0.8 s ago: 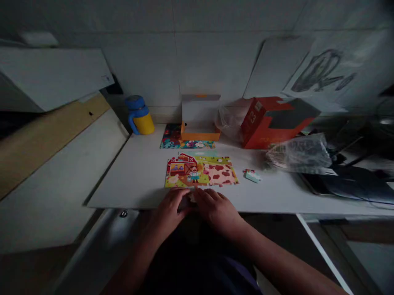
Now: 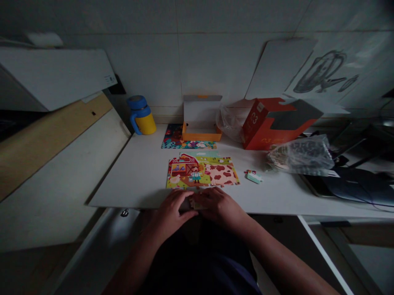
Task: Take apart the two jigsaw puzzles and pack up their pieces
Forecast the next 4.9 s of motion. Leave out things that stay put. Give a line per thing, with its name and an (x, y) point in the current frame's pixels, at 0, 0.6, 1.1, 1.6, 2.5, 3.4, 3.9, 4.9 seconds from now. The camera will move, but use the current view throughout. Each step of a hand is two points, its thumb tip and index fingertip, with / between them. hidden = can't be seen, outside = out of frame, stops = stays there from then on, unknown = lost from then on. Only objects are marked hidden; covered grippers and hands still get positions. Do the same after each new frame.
stack of yellow and brown puzzle pieces: (195, 203) (201, 198) (204, 191) (205, 189) (255, 173) (256, 175) (252, 169) (251, 168)
left hand: (193, 211)/(194, 194) (194, 201)/(199, 188) (198, 195)/(202, 187) (200, 196)/(205, 178) (203, 199)/(204, 182) (203, 199)/(205, 183) (203, 199)/(205, 185) (200, 203)/(198, 187)
right hand: (203, 211)/(194, 198) (208, 209)/(199, 199) (212, 196)/(206, 186) (211, 197)/(204, 182) (261, 173)/(258, 170) (254, 180)/(253, 169) (252, 173)/(249, 164) (235, 193)/(233, 185)

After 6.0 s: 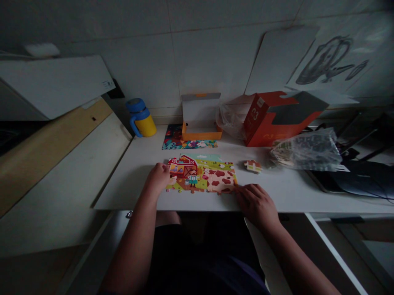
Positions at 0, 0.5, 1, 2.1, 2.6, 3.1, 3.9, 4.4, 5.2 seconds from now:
red barn puzzle pieces: (172, 170) (172, 169) (172, 167) (169, 166) (169, 175) (168, 175) (164, 175) (199, 174) (216, 175)
left hand: (167, 166)/(167, 169) (170, 166)/(169, 167) (171, 166)/(168, 167) (169, 165)/(167, 167) (166, 177)/(164, 179) (166, 176)/(163, 177) (165, 174)/(160, 175) (196, 174)/(193, 174) (210, 182)/(209, 179)
right hand: (238, 195)/(234, 190) (238, 194)/(234, 190) (238, 195)/(234, 190) (237, 194)/(235, 190) (238, 195)/(236, 191) (237, 194)/(236, 191) (238, 194)/(236, 191) (228, 186)/(227, 177) (222, 173)/(221, 177)

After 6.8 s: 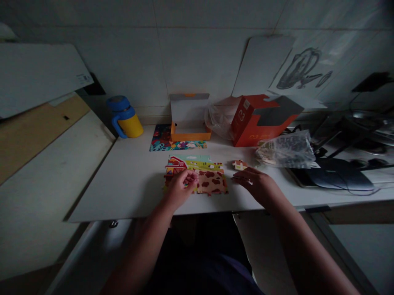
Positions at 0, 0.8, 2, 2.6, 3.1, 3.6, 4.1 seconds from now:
red barn puzzle pieces: (245, 180) (241, 161) (240, 161) (239, 167) (237, 164) stops
left hand: (197, 180)/(197, 178) (197, 180)/(198, 179) (198, 180)/(198, 180) (201, 184)/(203, 183) (207, 195)/(206, 178) (201, 200)/(200, 184) (201, 200)/(201, 185)
right hand: (237, 179)/(234, 178) (239, 160)/(239, 158) (237, 169)/(236, 159) (236, 175)/(236, 166) (232, 170)/(232, 161) (235, 166)/(234, 165) (221, 174)/(223, 169)

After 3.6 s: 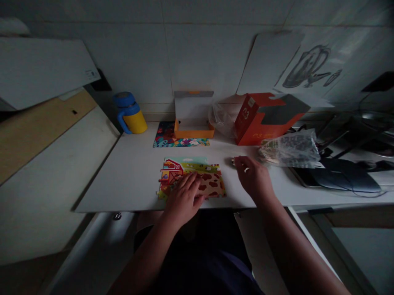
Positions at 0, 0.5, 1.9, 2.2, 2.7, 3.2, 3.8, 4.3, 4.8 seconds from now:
green and cow-spotted puzzle pieces: (217, 177) (217, 177) (221, 171) (220, 175) (223, 182) (221, 186) (223, 183) (222, 188) (216, 187)
right hand: (237, 163)/(236, 162) (223, 171)/(225, 166) (223, 174)/(225, 180) (224, 175)/(223, 177) (227, 186)/(230, 178) (226, 195)/(223, 185) (226, 191)/(229, 182) (227, 196)/(229, 187) (225, 195)/(222, 187)

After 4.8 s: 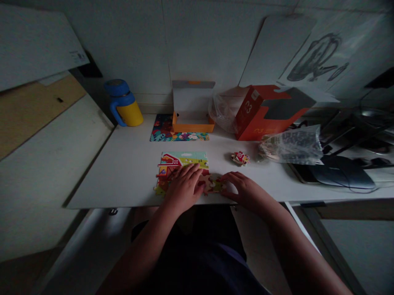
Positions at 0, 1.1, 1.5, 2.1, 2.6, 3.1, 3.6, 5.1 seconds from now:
green and cow-spotted puzzle pieces: (216, 184) (248, 159) (240, 156) stops
right hand: (224, 191)/(221, 183) (249, 166)/(255, 161) (242, 161)/(246, 159) (211, 169)/(209, 162) (204, 153)/(207, 151) (204, 158)/(203, 151) (206, 154)/(206, 150) (204, 160)/(204, 159)

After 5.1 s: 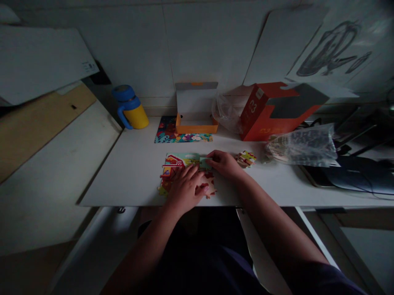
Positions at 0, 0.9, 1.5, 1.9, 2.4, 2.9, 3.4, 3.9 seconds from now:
mint green puzzle pieces: (206, 162) (210, 162) (214, 166) (206, 176) (219, 165) (221, 165) (217, 174) (208, 178)
pink cow-spotted puzzle piece: (211, 189) (211, 189) (211, 189) (211, 189) (207, 188) (207, 187) (198, 180) (202, 175)
left hand: (206, 187)/(206, 174) (212, 195)/(203, 172) (208, 190)/(202, 173) (206, 189)/(203, 171) (213, 204)/(207, 183) (211, 200)/(207, 184) (200, 183)/(201, 172) (198, 178)/(204, 170)
right hand: (207, 161)/(207, 160) (212, 159)/(211, 154) (215, 168)/(214, 162) (210, 177)/(206, 170) (223, 165)/(222, 161) (224, 165)/(222, 161) (220, 177)/(223, 172) (209, 184)/(211, 178)

